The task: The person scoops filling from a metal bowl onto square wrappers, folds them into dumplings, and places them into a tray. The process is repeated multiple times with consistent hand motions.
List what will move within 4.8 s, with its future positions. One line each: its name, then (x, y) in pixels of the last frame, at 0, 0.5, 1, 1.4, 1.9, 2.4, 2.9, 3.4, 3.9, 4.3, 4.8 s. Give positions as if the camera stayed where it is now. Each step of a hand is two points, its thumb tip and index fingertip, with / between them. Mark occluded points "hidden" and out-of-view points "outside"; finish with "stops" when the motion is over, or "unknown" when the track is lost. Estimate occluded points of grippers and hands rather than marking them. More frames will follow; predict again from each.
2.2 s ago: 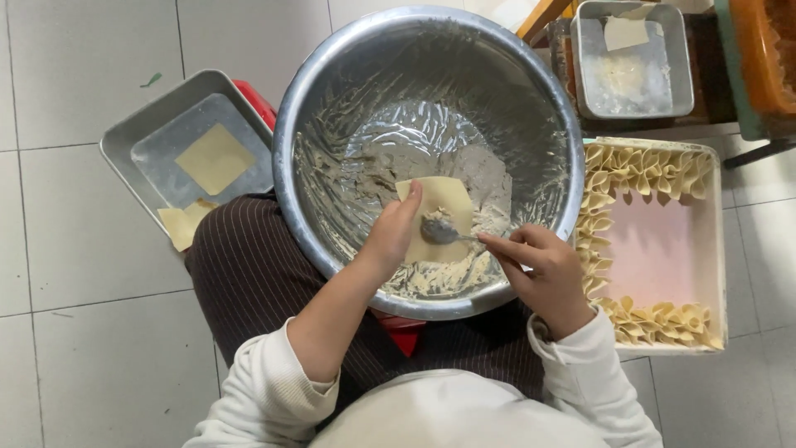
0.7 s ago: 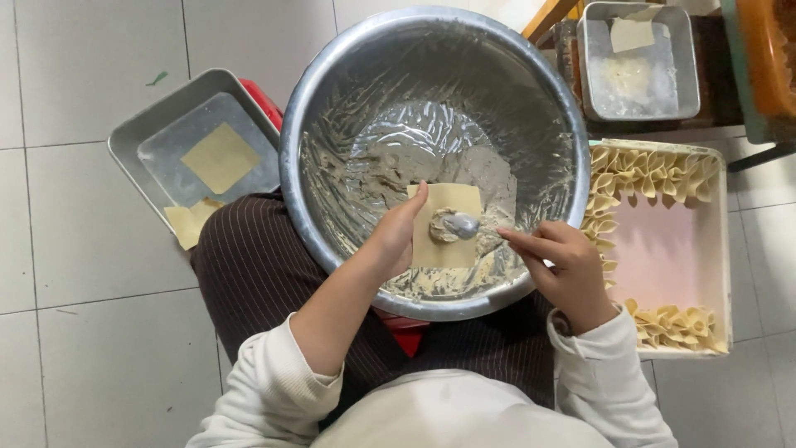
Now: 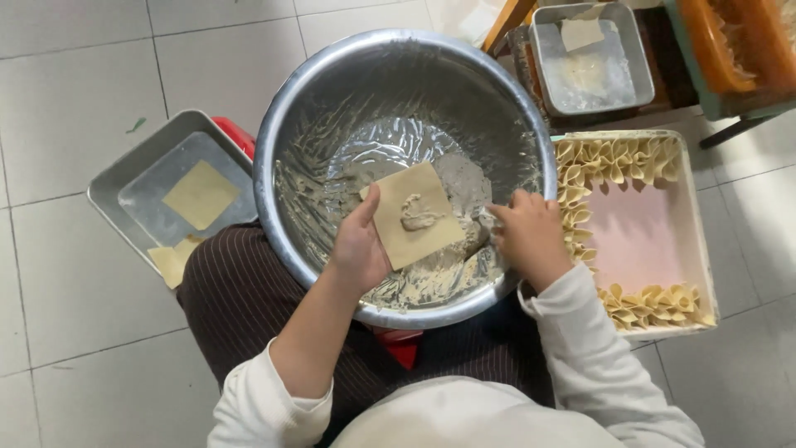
metal spoon: (488, 221) (492, 227) (497, 233) (501, 238) (501, 238) (501, 238) (501, 238) (501, 238) (481, 229) (485, 226) (450, 252)
yellow dumpling wrapper: (414, 215) (445, 246) (474, 238) (450, 255) (491, 291) (648, 261) (603, 282) hidden hidden hidden hidden
yellow dumpling wrapper: (201, 195) (201, 195) (201, 195) (201, 195) (201, 195) (201, 195) (201, 195) (201, 195) (193, 187) (188, 193) (211, 130)
left hand: (375, 183)/(414, 183) (436, 239)/(459, 236) (469, 264)/(472, 231) (435, 257)/(438, 244) (458, 279)/(474, 273) (439, 247)/(452, 232) (365, 194)/(375, 180) (291, 185)/(289, 190) (237, 184)/(168, 168) (207, 199)/(198, 176) (207, 134)/(208, 132)
right hand: (496, 235)/(491, 215) (466, 243)/(466, 240) (482, 256)/(493, 247) (455, 319)/(517, 262) (498, 302)/(488, 293) (627, 263)/(628, 261) (586, 294)/(582, 307) (578, 247)/(569, 240) (488, 246)/(493, 233) (516, 241)/(512, 243) (459, 251)/(450, 259)

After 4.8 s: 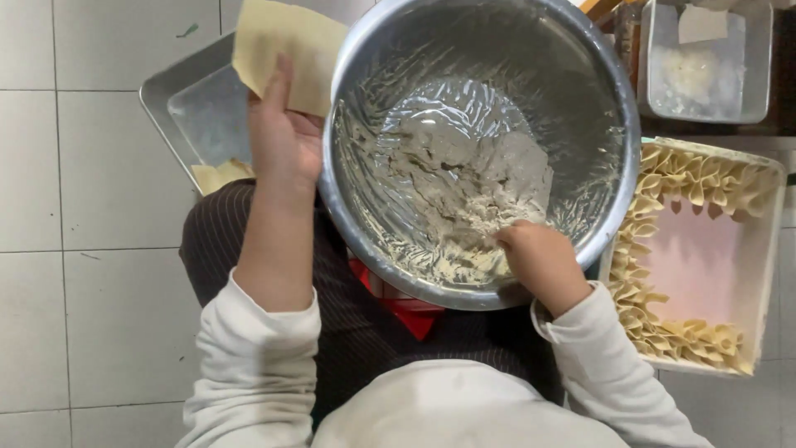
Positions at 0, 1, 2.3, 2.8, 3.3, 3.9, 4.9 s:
metal spoon: (495, 236) (477, 262) (510, 219) (515, 237) hidden hidden hidden
yellow dumpling wrapper: (289, 56) (405, 124) (477, 209) (472, 189) (506, 213) (562, 212) (539, 260)
left hand: (281, 60)/(277, 58) (379, 113)/(392, 122) (451, 165)/(467, 187) (446, 150)/(479, 159) (494, 189)/(511, 206) (545, 246)/(562, 213) (513, 237)/(538, 236)
right hand: (506, 238)/(493, 244) (509, 262)/(494, 256) (555, 240)/(537, 227) (531, 252)/(526, 235) (521, 218)/(530, 218) (554, 227)/(569, 236) (538, 263)/(515, 254)

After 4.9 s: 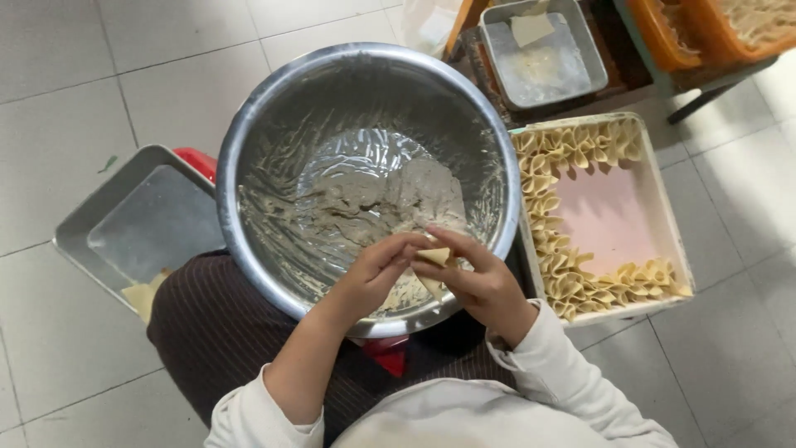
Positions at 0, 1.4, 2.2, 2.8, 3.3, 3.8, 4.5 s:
metal spoon: hidden (480, 246) (452, 237) (452, 229) (440, 237) stops
yellow dumpling wrapper: (433, 265) (580, 262) hidden hidden hidden hidden hidden
left hand: (411, 252)/(432, 243) (393, 231)/(399, 223) (275, 185)/(293, 181) (206, 165)/(214, 168) (187, 212)/(175, 199) (210, 264)/(188, 252) (140, 280)/(112, 282)
right hand: (437, 267)/(412, 266) (580, 274)/(570, 275) (461, 244)/(458, 240) (471, 235)/(469, 236) (480, 219)/(494, 183) (488, 276)/(496, 243) (489, 274)/(530, 227)

